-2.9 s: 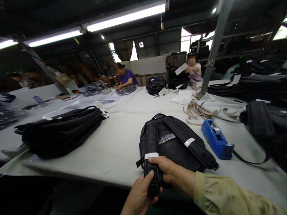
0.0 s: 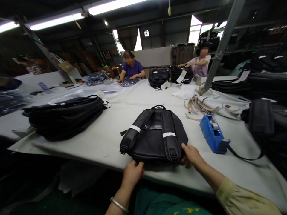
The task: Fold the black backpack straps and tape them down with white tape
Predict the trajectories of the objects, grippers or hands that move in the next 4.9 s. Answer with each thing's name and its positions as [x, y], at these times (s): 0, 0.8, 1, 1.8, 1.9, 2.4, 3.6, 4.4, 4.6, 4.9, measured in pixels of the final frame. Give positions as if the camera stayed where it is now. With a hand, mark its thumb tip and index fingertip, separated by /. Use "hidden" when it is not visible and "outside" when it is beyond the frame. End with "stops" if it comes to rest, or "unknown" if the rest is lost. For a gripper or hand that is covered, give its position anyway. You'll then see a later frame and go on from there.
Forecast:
left hand: [144, 161]/[142, 164] [147, 150]/[148, 147] [150, 154]/[147, 145] [148, 147]/[148, 149] [148, 149]/[149, 148] [142, 153]/[148, 147] [147, 150]/[149, 153] [149, 158]/[159, 150] stops
right hand: [182, 145]/[181, 150] [166, 151]/[167, 149] [169, 149]/[169, 148] [163, 149]/[161, 146] [163, 148]/[162, 147] [165, 148]/[163, 147] [164, 175]/[157, 170] [166, 165]/[160, 157] [164, 169]/[157, 160] [159, 170]/[158, 165]

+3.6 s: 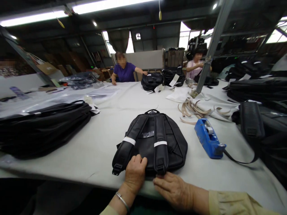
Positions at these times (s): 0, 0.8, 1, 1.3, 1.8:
left hand: [142, 161]/[144, 164] [145, 172]/[155, 160] [145, 171]/[155, 160] [147, 173]/[156, 161] [147, 174]/[157, 162]
right hand: [162, 191]/[154, 185] [164, 177]/[156, 168] [162, 181]/[154, 171] [156, 183]/[154, 178] [177, 165]/[175, 162]

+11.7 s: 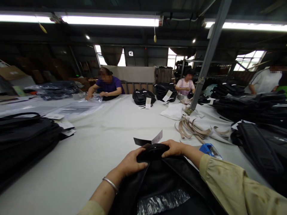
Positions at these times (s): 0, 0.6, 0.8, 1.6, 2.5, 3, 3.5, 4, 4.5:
black backpack: [164, 188] [163, 189] [163, 191] outside [162, 203] [160, 202] [161, 202] [159, 205] [162, 205]
left hand: [146, 165]/[148, 153] [146, 155]/[141, 157] [146, 154]/[141, 156] [165, 183]/[161, 169] outside outside/[166, 214] outside outside/[176, 209] outside/[174, 207]
right hand: [164, 158]/[156, 150] [160, 150]/[166, 151] [162, 146]/[166, 148] outside outside/[189, 213] outside/[194, 209] outside outside outside

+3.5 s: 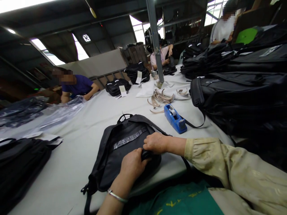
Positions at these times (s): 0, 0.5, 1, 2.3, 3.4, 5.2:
black backpack: [128, 149] [128, 151] [127, 150] [125, 151] [128, 148] [121, 157]
left hand: [146, 158]/[141, 157] [142, 154]/[142, 150] [141, 152]/[140, 149] [149, 165]/[148, 156] [116, 179]/[122, 165] unknown
right hand: [149, 152]/[148, 149] [159, 153]/[160, 148] [158, 172]/[153, 162] [153, 162]/[156, 163] [149, 162]/[143, 154] [150, 134]/[151, 134]

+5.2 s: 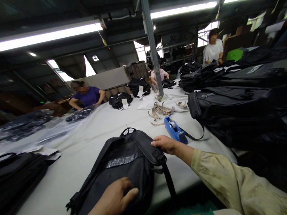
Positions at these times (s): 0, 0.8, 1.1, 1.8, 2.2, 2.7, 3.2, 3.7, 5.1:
black backpack: [123, 172] [117, 170] [114, 170] [114, 177] [118, 174] [119, 177] [114, 174] [116, 175] [118, 166]
right hand: [151, 147]/[153, 147] [149, 151]/[150, 157] [143, 147]/[145, 149] [132, 144]/[135, 145] [131, 146]/[133, 147] [134, 158]/[142, 157] [126, 162]/[127, 165] [126, 168]/[120, 166] [136, 160]/[134, 159]

